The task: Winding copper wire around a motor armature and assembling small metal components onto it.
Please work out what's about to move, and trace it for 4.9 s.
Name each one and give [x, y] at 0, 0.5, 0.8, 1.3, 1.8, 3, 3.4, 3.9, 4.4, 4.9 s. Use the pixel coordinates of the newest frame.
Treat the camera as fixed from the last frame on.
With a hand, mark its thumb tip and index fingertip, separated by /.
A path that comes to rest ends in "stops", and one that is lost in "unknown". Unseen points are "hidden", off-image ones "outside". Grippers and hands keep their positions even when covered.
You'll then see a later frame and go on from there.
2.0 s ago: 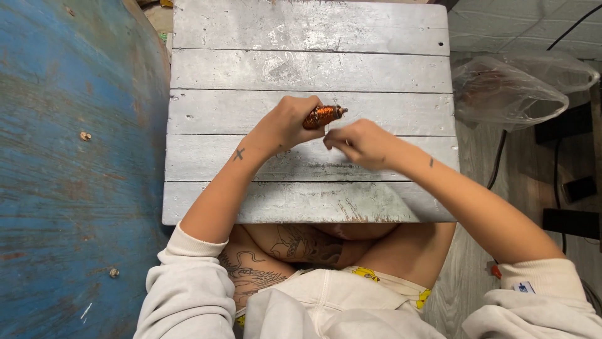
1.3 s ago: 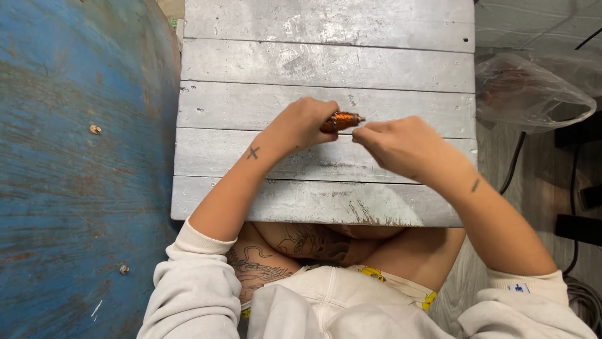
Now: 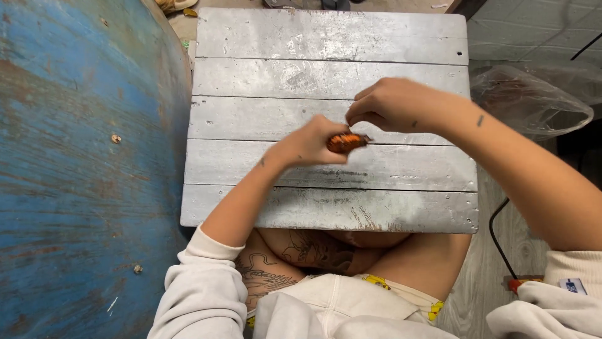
copper-wound motor armature: [344, 143] [336, 137] [323, 105] [324, 111] [331, 123] [339, 124] [332, 116] [321, 102] [321, 106] [313, 102]
flower-shaped cluster of metal rings: hidden [416, 139] [345, 150] [396, 152] hidden hidden [371, 125] [343, 126] [358, 112] hidden
left hand: [346, 154]/[344, 148] [335, 149]/[333, 142] [332, 117]/[321, 111] [338, 123]/[327, 117] [335, 142]/[334, 136] [328, 133]/[327, 119] [337, 127]/[342, 97] [338, 111]/[339, 103] [337, 115]/[338, 108] [329, 111]/[330, 105]
right hand: [360, 117]/[352, 123] [368, 83]/[355, 92] [359, 141]/[356, 146] [358, 118]/[347, 120] [366, 113]/[359, 113] [363, 110]/[371, 117] [358, 110]/[348, 112] [353, 125]/[344, 122] [360, 121]/[342, 99] [367, 112]/[354, 110]

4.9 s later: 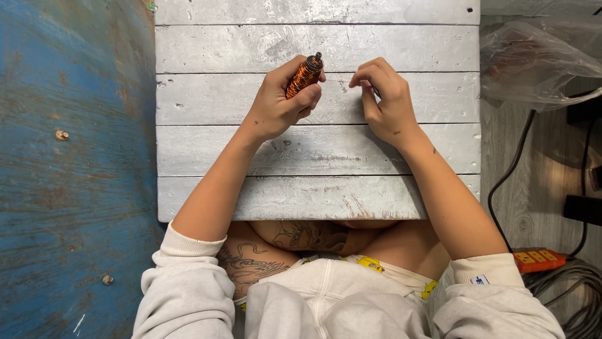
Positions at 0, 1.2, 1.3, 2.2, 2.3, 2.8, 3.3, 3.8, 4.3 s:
copper-wound motor armature: [303, 78] [250, 49] [241, 42] [164, 31] [167, 29] [283, 53] [297, 69] [367, 170] [353, 176]
flower-shaped cluster of metal rings: hidden [405, 76] [389, 87] [417, 42] [414, 46] [417, 61] stops
left hand: [323, 89]/[323, 82] [258, 43]/[268, 39] [244, 33]/[255, 28] [142, 16]/[157, 10] [146, 15]/[160, 8] [305, 56]/[302, 51] [314, 90]/[314, 67] [346, 154]/[347, 159] [347, 194]/[338, 183]
right hand: [366, 88]/[352, 86] [418, 68]/[397, 56] [401, 78]/[365, 68] [422, 41]/[424, 16] [421, 44]/[411, 24] [375, 53]/[396, 4] [327, 108]/[332, 113] [405, 127]/[385, 137] [392, 252]/[370, 252]

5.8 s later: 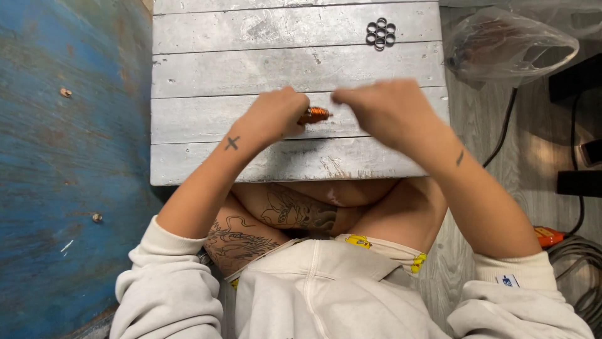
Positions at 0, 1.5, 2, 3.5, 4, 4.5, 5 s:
copper-wound motor armature: [313, 116] [305, 89] [298, 85] [348, 151] [314, 99] [353, 162] [310, 102]
left hand: [295, 126]/[296, 122] [297, 105]/[301, 97] [299, 99]/[290, 96] [329, 164]/[329, 146] [297, 113]/[295, 111] [336, 165]/[329, 155] [299, 115]/[294, 103]
right hand: [361, 97]/[337, 97] [310, 97]/[295, 22] [323, 92]/[316, 89] [348, 122]/[340, 120] [360, 160]/[360, 163] [371, 102]/[363, 100] [337, 151]/[364, 157]

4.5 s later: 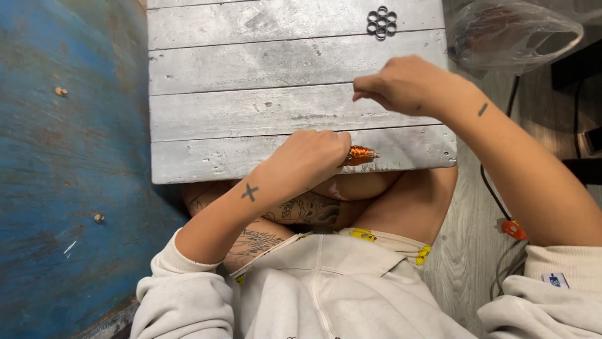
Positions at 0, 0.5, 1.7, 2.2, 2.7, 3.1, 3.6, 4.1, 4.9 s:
copper-wound motor armature: [356, 156] [311, 97] [281, 3] [290, 41] [273, 19] [255, 4] [303, 58] outside [300, 69]
left hand: [338, 160]/[332, 150] [300, 110]/[295, 98] [279, 10]/[265, 3] [298, 44]/[288, 28] [283, 30]/[273, 24] [267, 12]/[265, 12] [307, 51]/[291, 50] outside/[243, 2] [296, 56]/[286, 52]
right hand: [372, 95]/[365, 94] [339, 145]/[367, 151] [294, 37]/[292, 44] [297, 16]/[286, 22] [298, 12]/[288, 15] [287, 35]/[288, 41] [310, 30]/[305, 28] [287, 55]/[281, 51] [310, 11]/[299, 22]

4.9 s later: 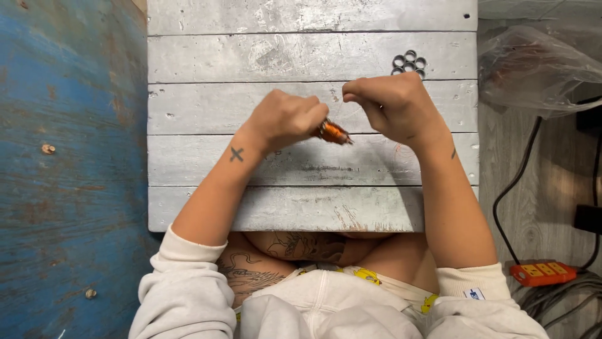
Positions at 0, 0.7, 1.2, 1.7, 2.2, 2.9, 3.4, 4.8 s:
copper-wound motor armature: [330, 132] [316, 117] [271, 60] [346, 122] [319, 87] [309, 80] [334, 124] [297, 87]
left hand: [326, 115]/[317, 113] [309, 107]/[304, 103] [285, 56]/[266, 64] [335, 111]/[329, 110] [313, 95]/[302, 91] [317, 84]/[302, 85] [317, 131]/[322, 123] [310, 99]/[296, 102]
right hand: [353, 86]/[340, 97] [328, 108]/[329, 124] [312, 120]/[310, 125] [348, 88]/[339, 94] [321, 123]/[321, 134] [330, 122]/[325, 121] [355, 88]/[353, 99] [329, 122]/[324, 128]

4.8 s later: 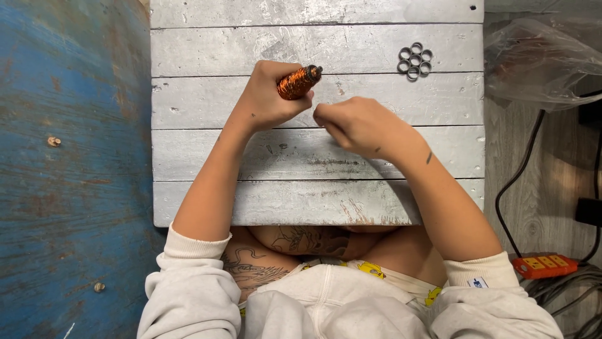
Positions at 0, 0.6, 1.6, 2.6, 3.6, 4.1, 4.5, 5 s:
copper-wound motor armature: [296, 84] [322, 123] [309, 104] [285, 70] [300, 86] [315, 95] [302, 74] [321, 104]
left hand: [310, 95]/[295, 98] [323, 135]/[316, 134] [300, 114]/[300, 94] [284, 74]/[270, 68] [295, 80]/[290, 79] [301, 94]/[301, 83] [317, 81]/[302, 82] [320, 116]/[312, 115]
right hand: [329, 118]/[324, 124] [347, 90]/[339, 97] [333, 102]/[329, 108] [303, 129]/[307, 125] [320, 109]/[318, 126] [341, 94]/[337, 102] [338, 100]/[317, 96] [348, 83]/[346, 90]

